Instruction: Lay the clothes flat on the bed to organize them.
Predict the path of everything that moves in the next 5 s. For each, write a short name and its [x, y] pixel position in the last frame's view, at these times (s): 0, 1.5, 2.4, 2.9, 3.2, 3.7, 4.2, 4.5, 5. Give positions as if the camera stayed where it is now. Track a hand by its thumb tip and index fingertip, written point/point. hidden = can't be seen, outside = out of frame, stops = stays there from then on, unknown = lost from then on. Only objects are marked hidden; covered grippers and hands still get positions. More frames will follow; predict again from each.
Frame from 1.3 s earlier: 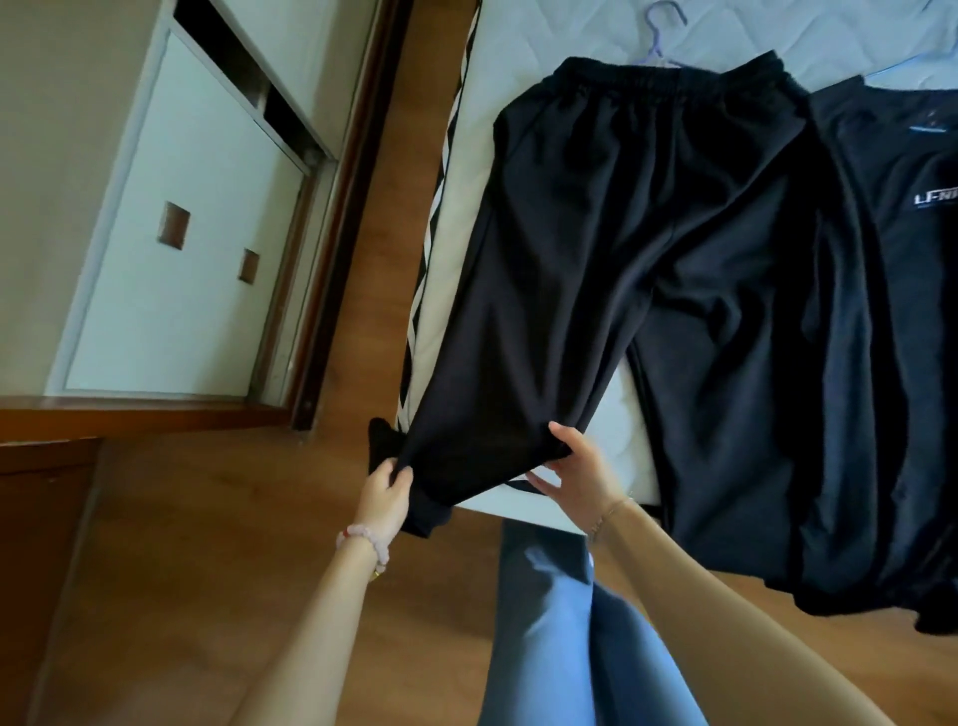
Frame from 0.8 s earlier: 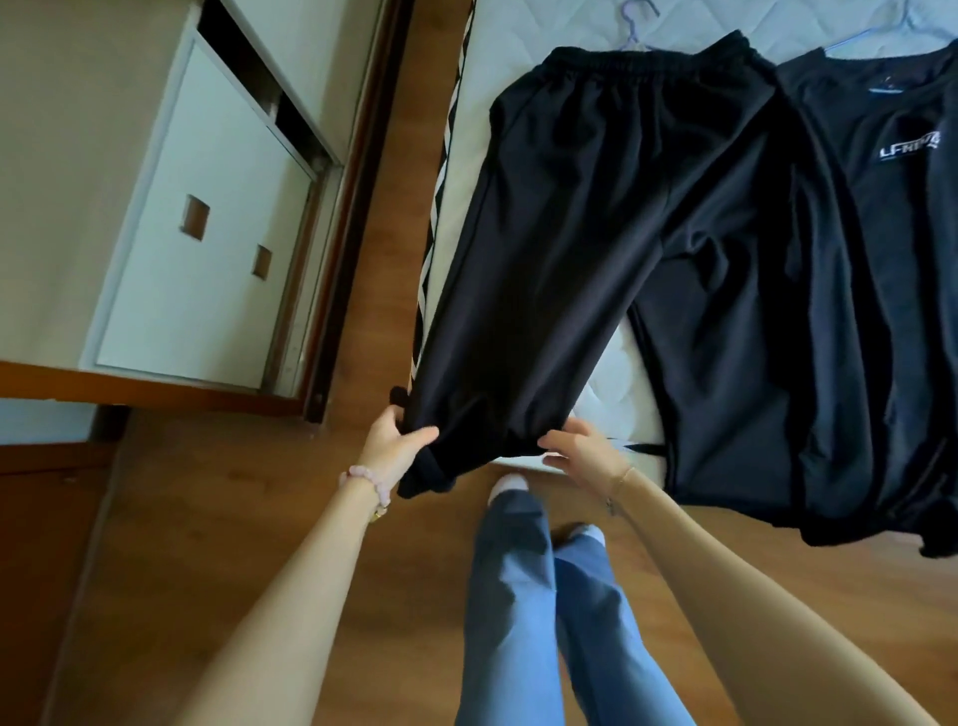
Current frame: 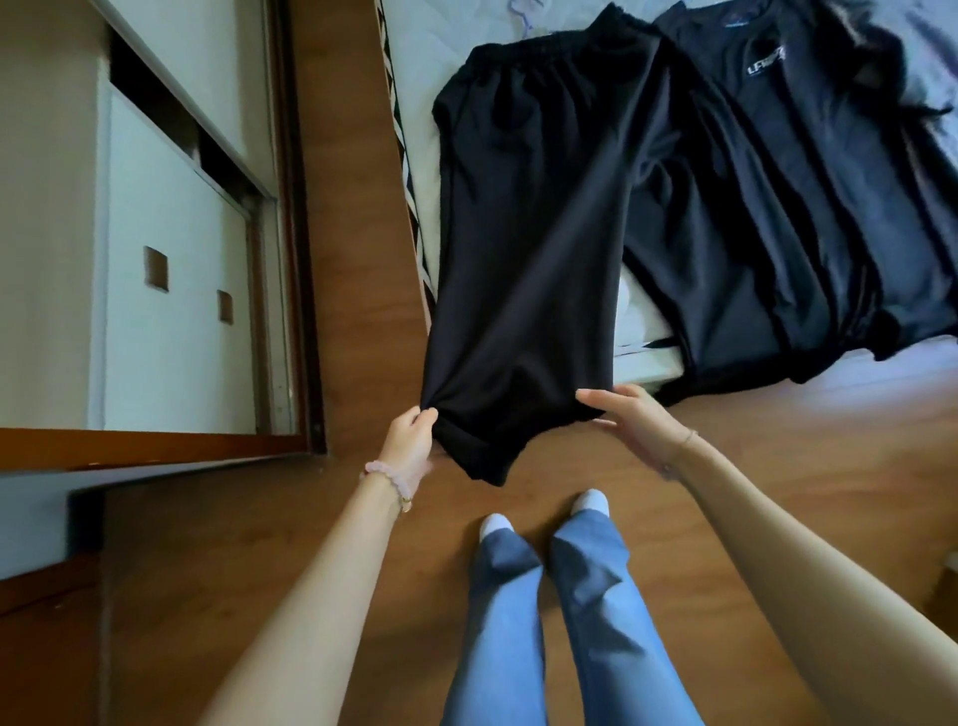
black trousers on a purple hanger: [606, 210] [627, 207] [612, 195] [603, 205] [601, 210] [575, 220] [564, 218] [561, 223] [586, 216]
left hand: [438, 407]/[450, 413] [539, 443]/[540, 438] [691, 324]/[646, 338] [649, 329]/[631, 344] [634, 334]/[635, 353] [620, 330]/[611, 335] [628, 307]/[635, 314] [647, 325]/[639, 333] [730, 406]/[716, 411]
right hand: [574, 397]/[561, 393] [712, 440]/[700, 426] [779, 320]/[759, 303] [784, 320]/[784, 302] [767, 350]/[763, 366] [703, 364]/[697, 385] [690, 355]/[696, 359] [710, 345]/[701, 353] [829, 419]/[819, 416]

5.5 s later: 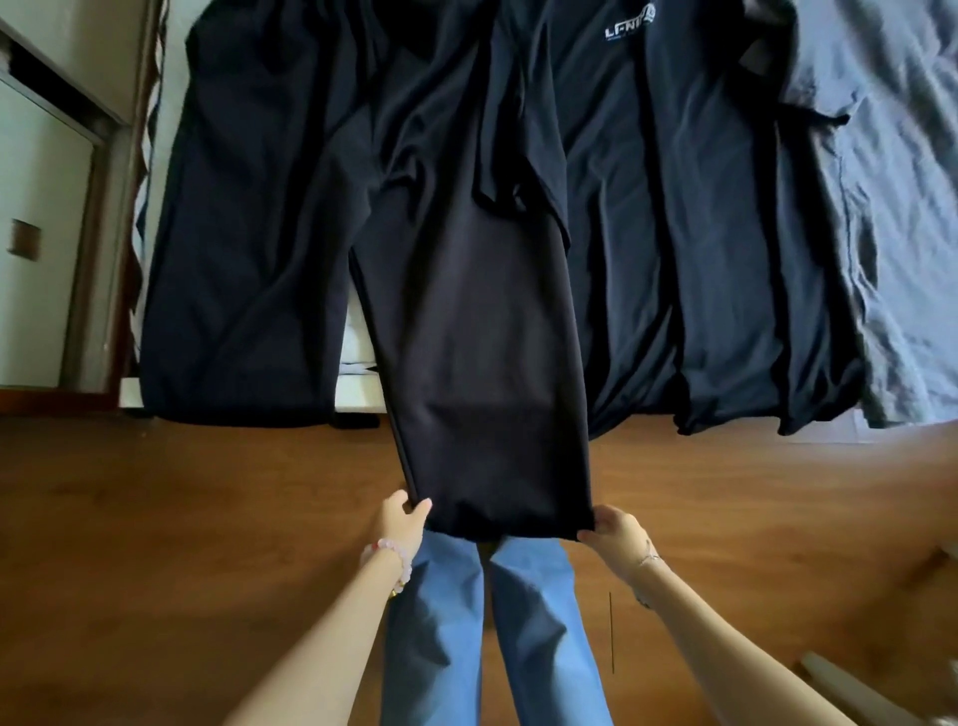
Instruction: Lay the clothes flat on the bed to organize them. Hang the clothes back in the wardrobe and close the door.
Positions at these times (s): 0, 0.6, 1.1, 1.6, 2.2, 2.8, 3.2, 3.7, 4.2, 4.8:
left hand: [422, 502]/[411, 517] [411, 416]/[428, 424] [421, 497]/[445, 524] [457, 591]/[448, 620] [862, 518]/[898, 558] outside outside outside outside outside
right hand: [586, 538]/[582, 531] [703, 491]/[687, 484] [890, 697]/[864, 688] outside outside outside outside outside outside outside

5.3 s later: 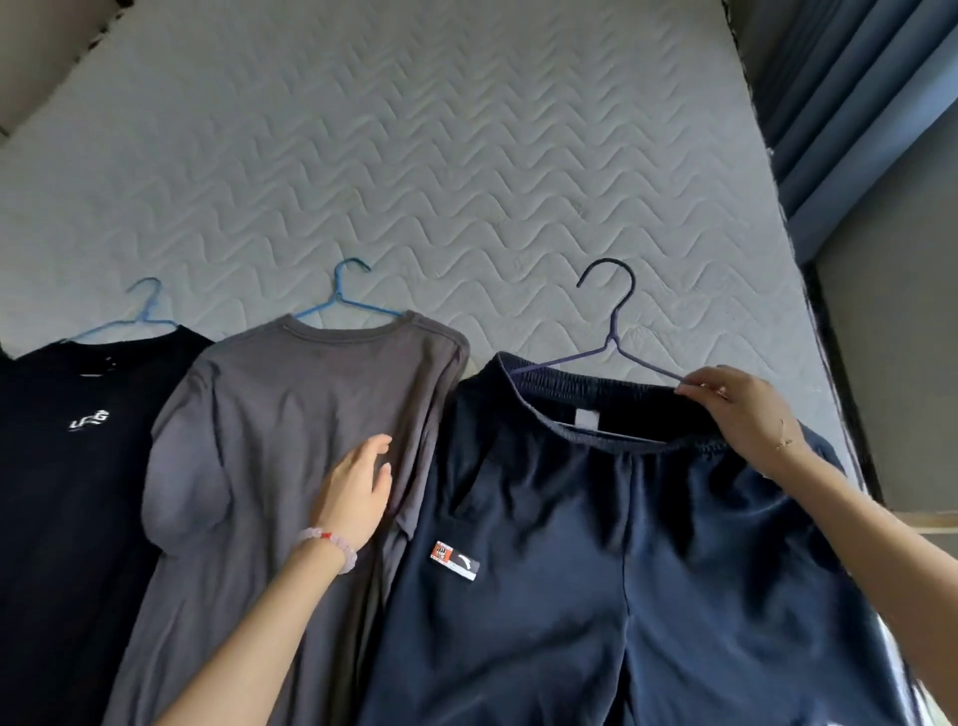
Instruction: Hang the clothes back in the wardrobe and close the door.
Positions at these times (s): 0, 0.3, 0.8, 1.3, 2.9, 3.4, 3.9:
navy shorts on a purple hanger: [629, 576] [641, 653] outside hidden hidden outside outside
left hand: [379, 468]/[386, 445] [280, 543]/[294, 505] outside unknown
right hand: [681, 385]/[678, 389] [759, 417]/[752, 419] outside unknown

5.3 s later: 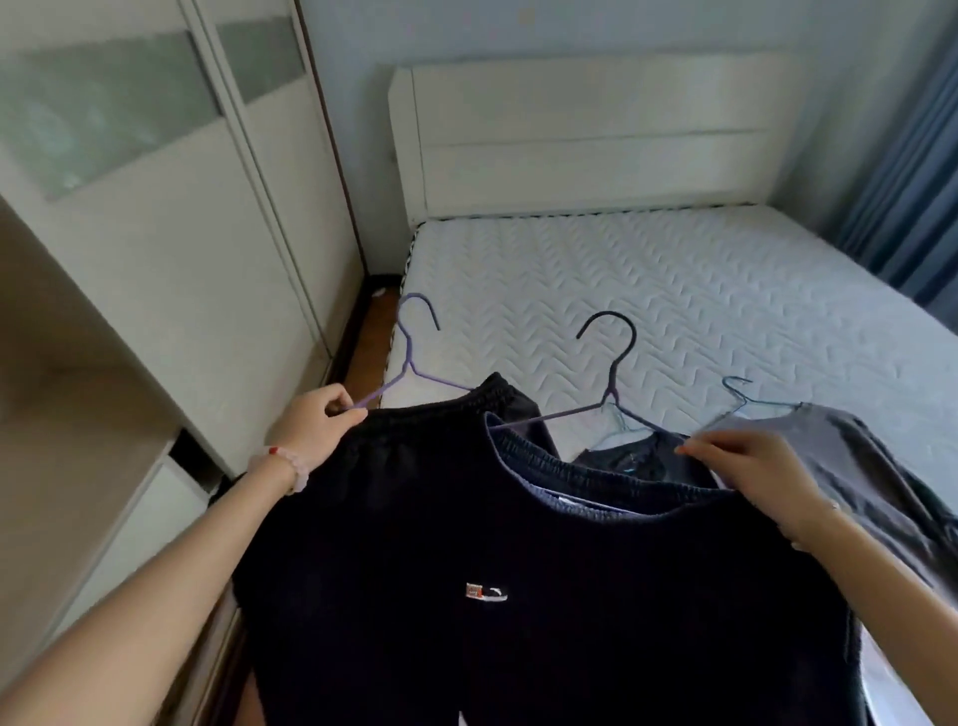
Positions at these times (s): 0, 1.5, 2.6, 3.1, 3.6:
black trousers on a purple hanger: [382, 584] outside outside outside hidden
navy shorts on a purple hanger: [659, 614] outside outside outside outside
right hand: [680, 447]/[674, 458] outside outside unknown

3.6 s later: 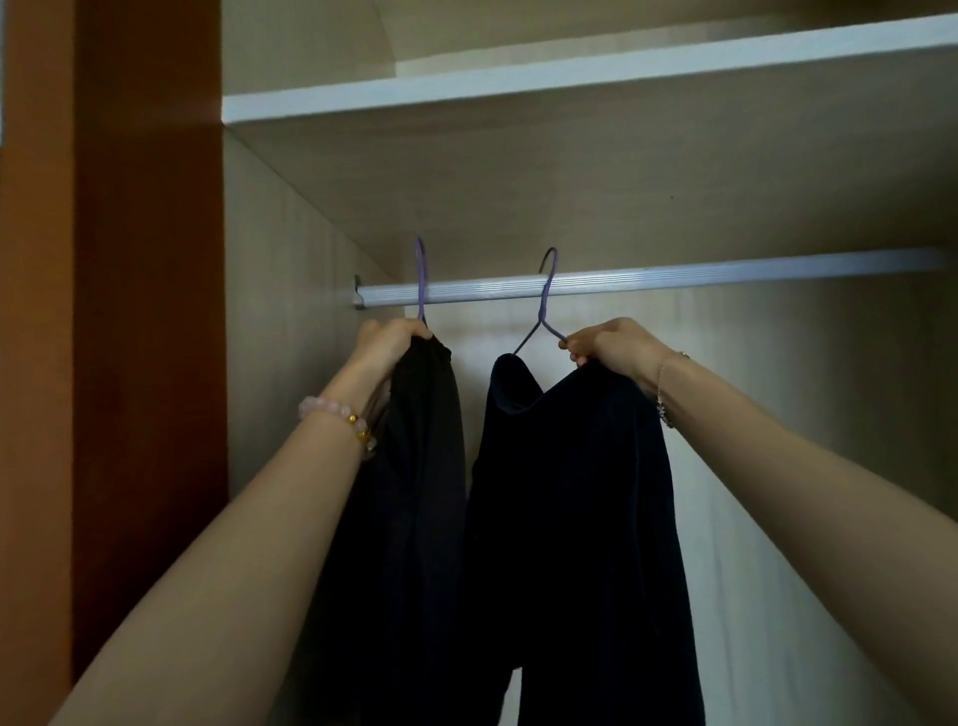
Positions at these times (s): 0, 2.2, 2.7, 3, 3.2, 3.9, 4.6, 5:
black trousers on a purple hanger: [401, 561] outside stops

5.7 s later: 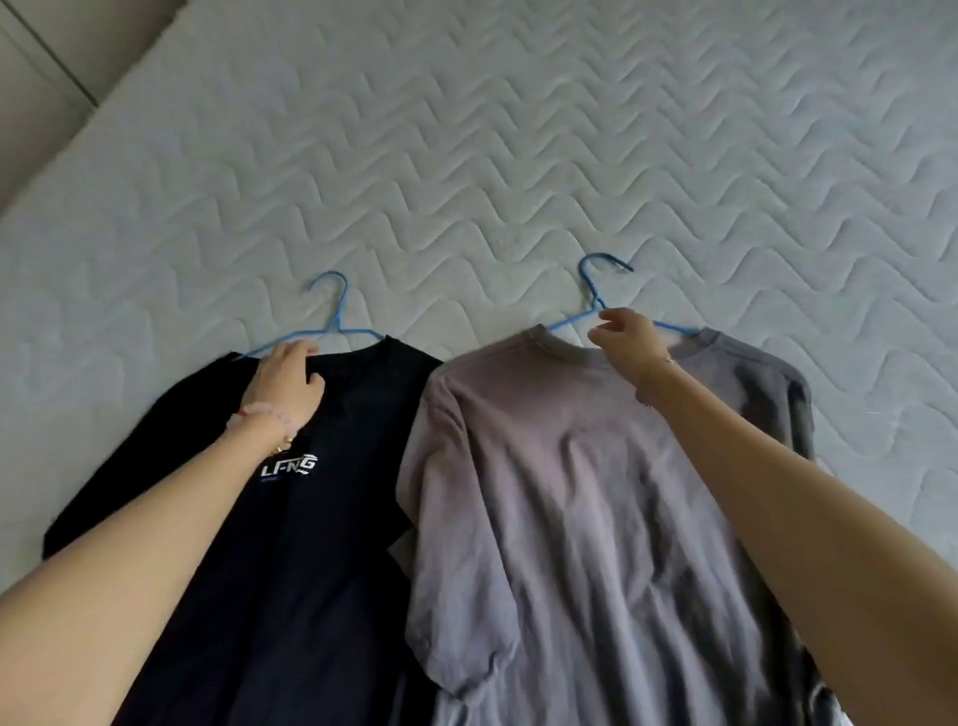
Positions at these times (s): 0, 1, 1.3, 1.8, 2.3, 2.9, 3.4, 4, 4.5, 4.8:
black logo T-shirt on a blue hanger: [269, 554] [215, 553] outside hidden hidden hidden hidden hidden hidden hidden
gray T-shirt on a blue hanger: [606, 531] [640, 543] hidden hidden hidden hidden hidden hidden hidden hidden
left hand: [313, 376]/[311, 353] [141, 266]/[151, 291] outside unknown
right hand: [595, 334]/[600, 315] [718, 251]/[707, 264] unknown

